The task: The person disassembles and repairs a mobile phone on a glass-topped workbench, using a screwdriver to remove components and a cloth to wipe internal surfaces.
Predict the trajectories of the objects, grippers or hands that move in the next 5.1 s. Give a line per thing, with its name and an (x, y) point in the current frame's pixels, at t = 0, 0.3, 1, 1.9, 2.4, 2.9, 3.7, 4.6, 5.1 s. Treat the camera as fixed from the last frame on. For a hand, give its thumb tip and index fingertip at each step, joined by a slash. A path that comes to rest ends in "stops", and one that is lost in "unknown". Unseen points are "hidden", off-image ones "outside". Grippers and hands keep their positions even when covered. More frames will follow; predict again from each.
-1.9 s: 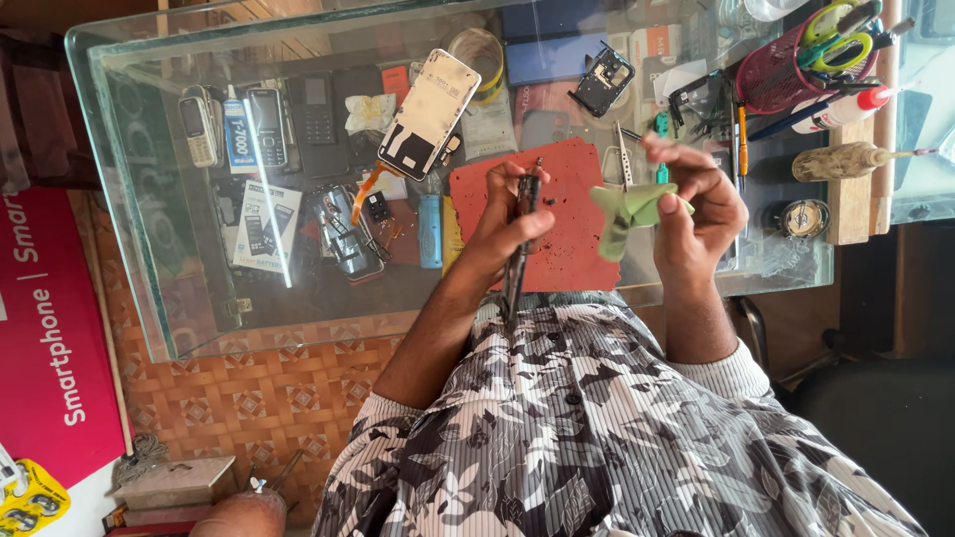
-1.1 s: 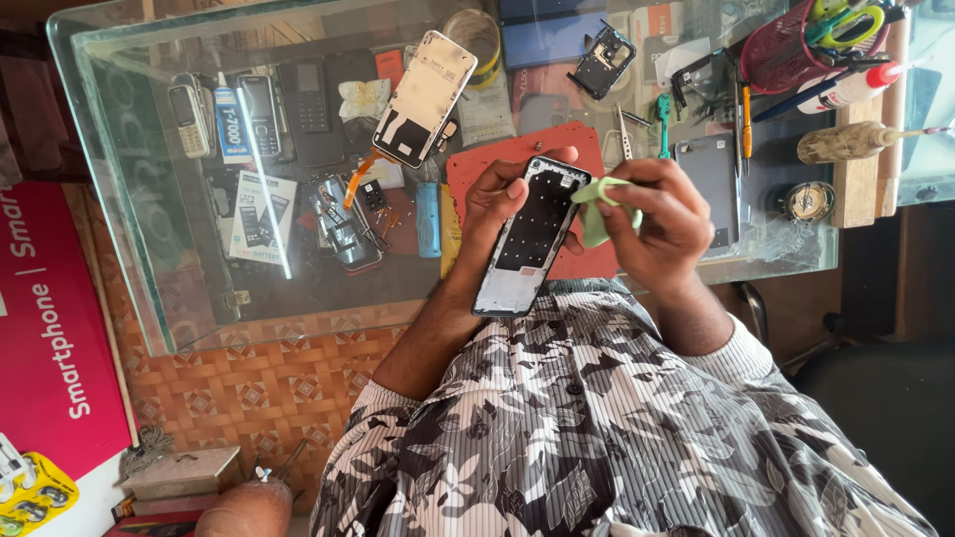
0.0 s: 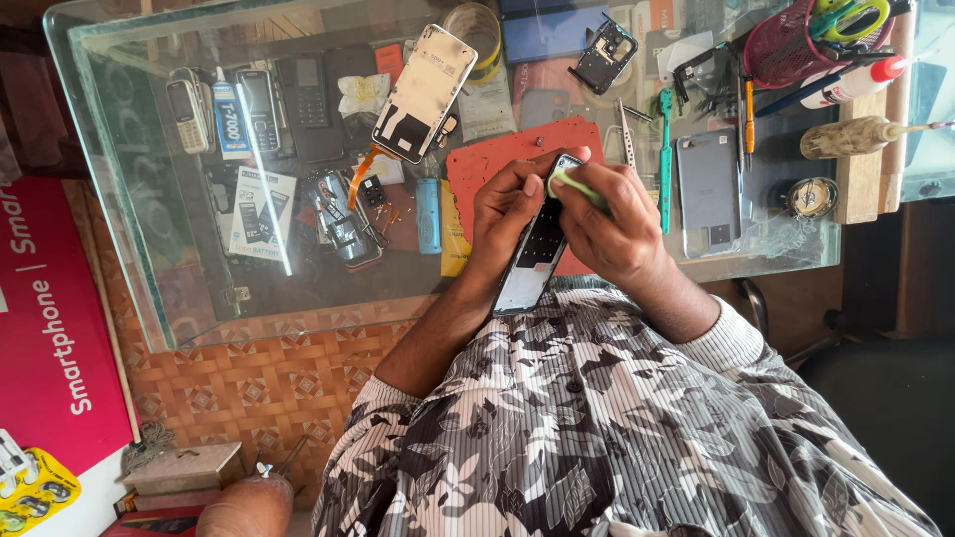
opened smartphone frame: (539, 236) (538, 241) (540, 241) (541, 234) (542, 239) (545, 237) (540, 230) (561, 235) (557, 234)
light green cloth: (575, 183) (586, 176) (582, 171) (587, 166) (580, 175) (591, 180) (594, 204) (628, 183) (611, 169)
left hand: (533, 181)/(562, 166) (545, 186)/(564, 164) (541, 183)/(560, 178) (534, 183)/(553, 164) (541, 183)/(559, 165) (553, 185)/(568, 171) (523, 175)/(547, 166) (544, 192)/(572, 166) (543, 189)/(562, 173)
right hand: (568, 192)/(558, 177) (583, 183)/(570, 163) (585, 179)/(570, 164) (590, 178)/(579, 159) (573, 190)/(566, 165) (577, 188)/(571, 169) (600, 204)/(596, 191) (629, 188)/(621, 168) (611, 180)/(597, 154)

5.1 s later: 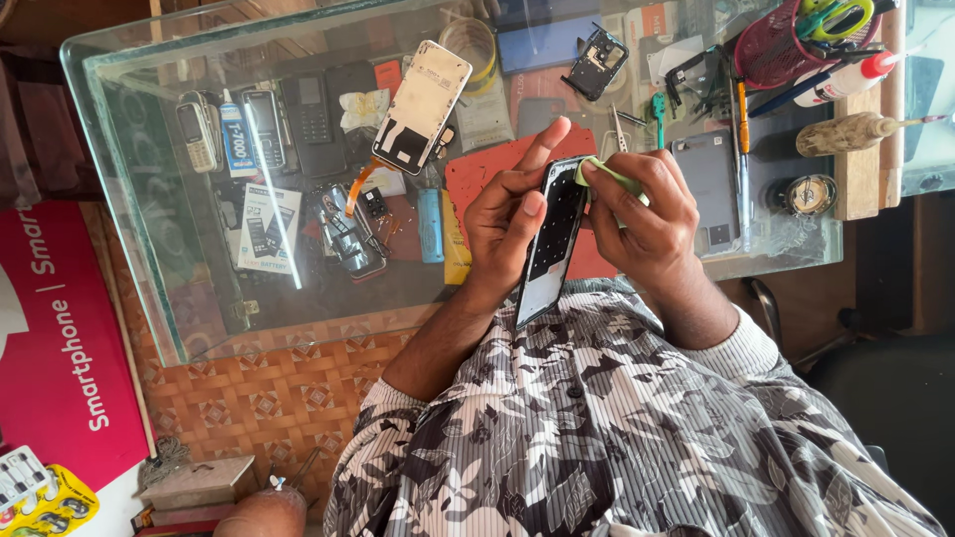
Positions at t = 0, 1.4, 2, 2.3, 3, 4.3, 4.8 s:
opened smartphone frame: (552, 242) (486, 251) (451, 256) (469, 251) (509, 238) (510, 223) (516, 217)
light green cloth: (607, 176) (609, 194) (568, 192) (610, 103) (407, 221) stops
metal tweezers: (619, 133) (619, 133) (619, 133) (619, 133) (619, 133) (631, 141) (591, 189)
left hand: (537, 197)/(555, 181) (465, 210)/(471, 189) (424, 222)/(423, 196) (454, 218)/(454, 190) (499, 199)/(510, 178) (502, 182)/(500, 150) (505, 178)/(500, 153)
right hand: (605, 187)/(589, 162) (604, 196)/(602, 180) (572, 209)/(575, 175) (599, 180)/(632, 105) (549, 207)/(545, 170) (635, 152)/(636, 134) (586, 201)/(581, 185)

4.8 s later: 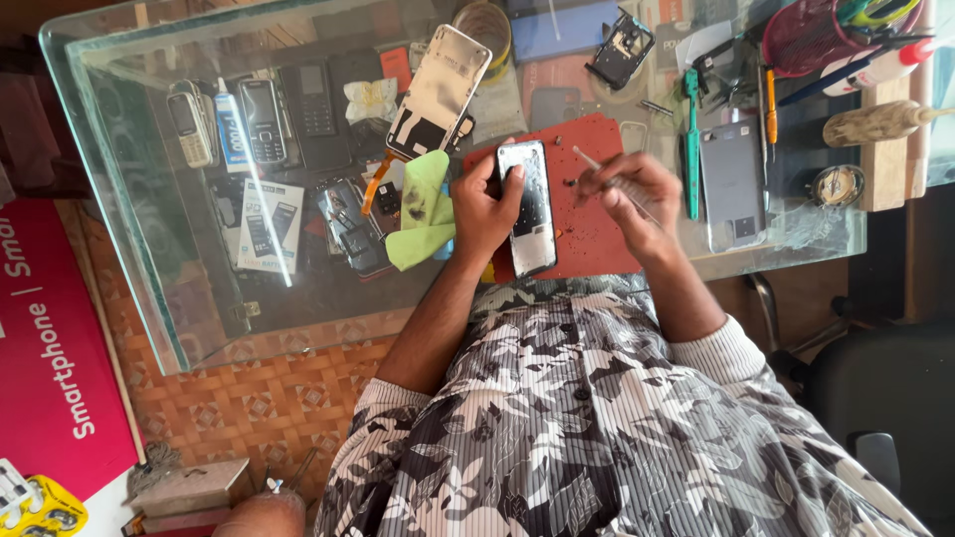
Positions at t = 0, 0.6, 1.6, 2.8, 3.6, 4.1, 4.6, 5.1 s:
metal tweezers: (612, 179) (558, 185) (577, 187) (563, 178) (546, 199) (553, 194) (559, 192) (558, 184)
right hand: (602, 191)/(597, 175) (541, 181)/(536, 163) (556, 171)/(549, 161) (552, 167)/(546, 161) (537, 197)/(526, 182) (538, 189)/(533, 180) (539, 186)/(534, 176) (550, 176)/(543, 165)

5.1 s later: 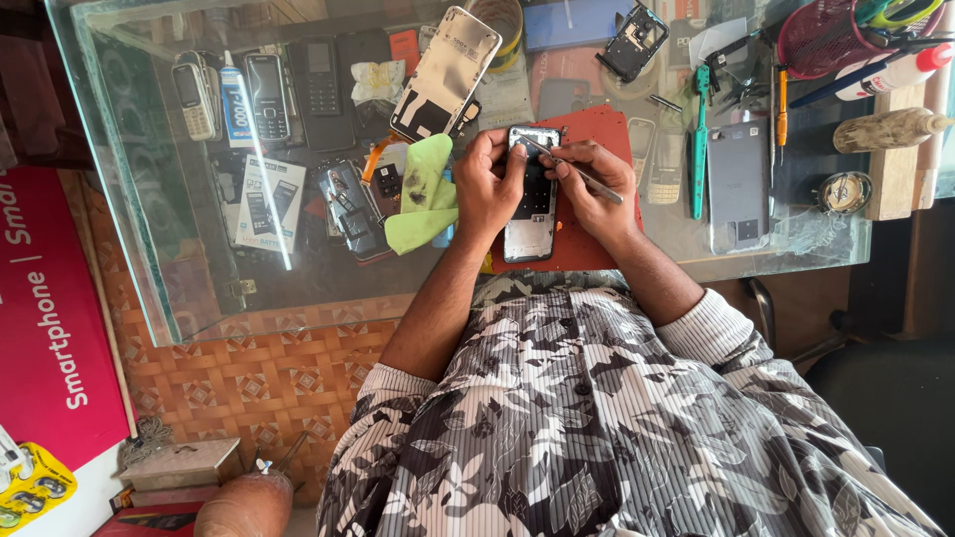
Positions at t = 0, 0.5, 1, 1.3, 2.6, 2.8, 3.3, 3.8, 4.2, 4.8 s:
metal tweezers: (573, 170) (571, 171) (573, 167) (570, 181) (559, 187) (555, 192) (564, 198) (569, 177) (554, 180) (556, 185)
right hand: (562, 164)/(555, 153) (556, 165)/(547, 153) (563, 156)/(554, 146) (551, 174)/(544, 160) (553, 183)/(535, 167) (549, 191)/(534, 172) (551, 193)/(543, 169) (564, 179)/(557, 165) (559, 202)/(551, 159) (561, 202)/(551, 159)

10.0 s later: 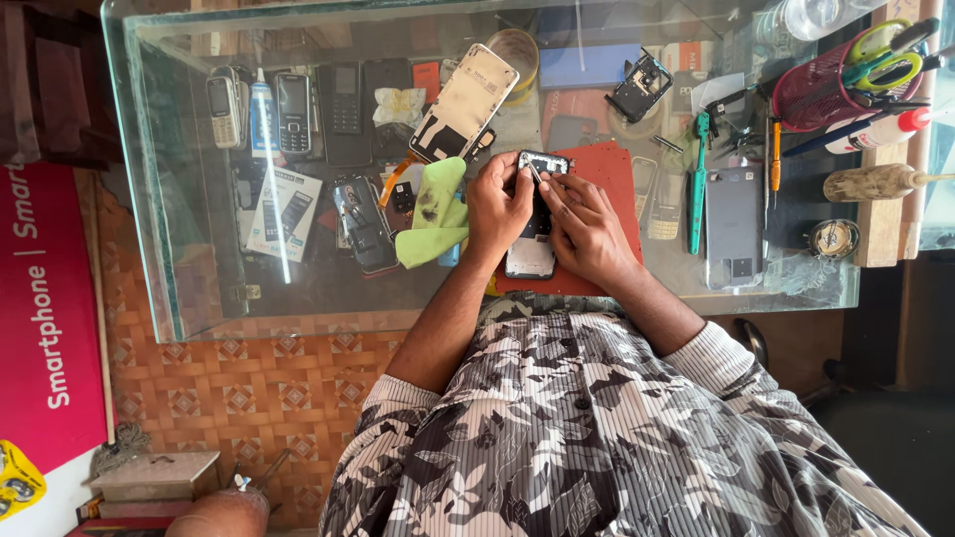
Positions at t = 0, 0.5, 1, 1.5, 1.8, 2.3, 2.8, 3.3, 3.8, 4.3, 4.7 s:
metal tweezers: (554, 198) (561, 193) (562, 191) (564, 190) (563, 190) (567, 187) (562, 193) (574, 186) (564, 192) (565, 189) (612, 168)
right hand: (559, 219)/(544, 180) (565, 210)/(568, 195) (570, 208)/(570, 192) (570, 205)/(573, 187) (571, 203)/(574, 192) (574, 202)/(582, 196) (567, 203)/(574, 206) (579, 201)/(589, 197) (568, 207)/(577, 205) (573, 204)/(583, 200) (618, 186)/(627, 185)

